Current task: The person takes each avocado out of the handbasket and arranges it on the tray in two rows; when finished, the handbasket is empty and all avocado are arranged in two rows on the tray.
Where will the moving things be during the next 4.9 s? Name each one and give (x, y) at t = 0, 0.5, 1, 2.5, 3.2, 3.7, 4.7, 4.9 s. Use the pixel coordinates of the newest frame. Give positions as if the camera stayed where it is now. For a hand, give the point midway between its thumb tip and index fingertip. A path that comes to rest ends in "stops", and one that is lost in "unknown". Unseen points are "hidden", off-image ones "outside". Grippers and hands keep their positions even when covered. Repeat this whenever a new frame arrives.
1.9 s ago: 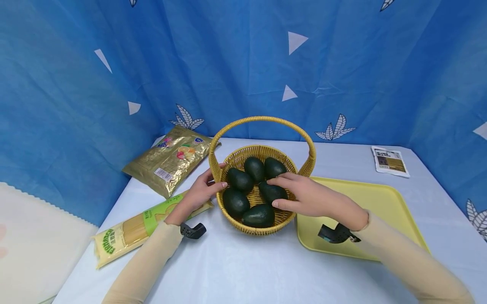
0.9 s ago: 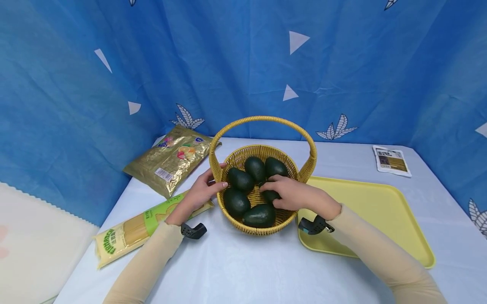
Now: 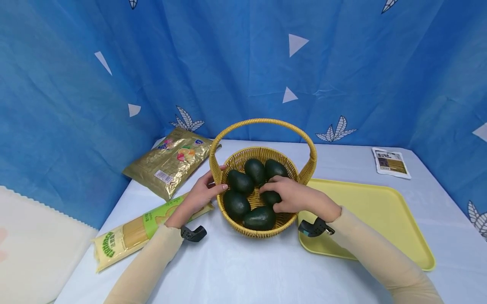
dark green avocado: (272, 196) (274, 194) (283, 193) (325, 190) (314, 193) stops
right hand: (267, 201) (268, 196) (277, 195) (322, 188) (312, 188) (311, 186) (315, 183) (317, 182)

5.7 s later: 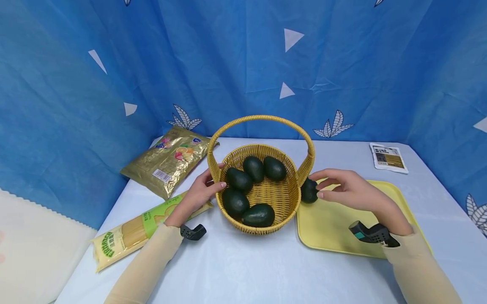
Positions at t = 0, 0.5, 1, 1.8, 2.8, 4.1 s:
dark green avocado: (259, 215) (259, 215) (259, 215) (259, 215) (265, 214) (270, 207)
right hand: (315, 187) (296, 193) (267, 200) (254, 221) (257, 219) (262, 210)

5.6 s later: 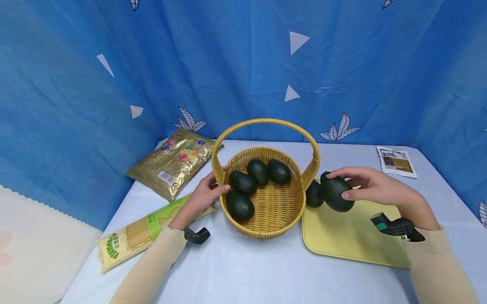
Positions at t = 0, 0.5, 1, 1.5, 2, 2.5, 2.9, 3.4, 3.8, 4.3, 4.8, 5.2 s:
dark green avocado: (337, 192) (348, 188) (353, 191) stops
right hand: (336, 188) (348, 181) (350, 185) (351, 183) (350, 182) (355, 181) (368, 173) (365, 171) (340, 180) (284, 192) (245, 200) (240, 206)

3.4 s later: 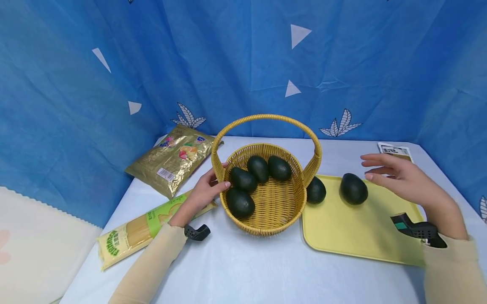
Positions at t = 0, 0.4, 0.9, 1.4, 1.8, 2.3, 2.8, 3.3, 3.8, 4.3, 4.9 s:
dark green avocado: (240, 202) (240, 202) (240, 202) (240, 202) (240, 202) (243, 208) (246, 211) (248, 211) (248, 211) (259, 210) (299, 195)
right hand: (367, 168) (342, 177) (285, 190) (245, 198) (240, 204) (240, 212) (243, 215) (244, 216) (245, 218) (254, 214) (299, 198)

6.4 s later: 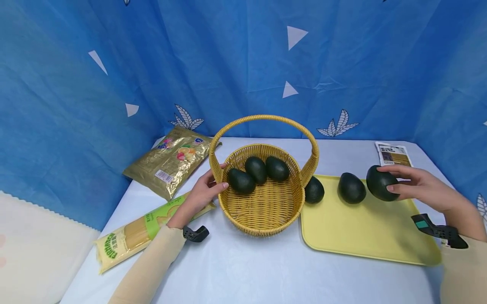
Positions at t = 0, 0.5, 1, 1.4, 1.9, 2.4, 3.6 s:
dark green avocado: (383, 183) (395, 189) (397, 191) (392, 190) (398, 191) hidden (404, 192)
right hand: (384, 179) (388, 186) (395, 187) stops

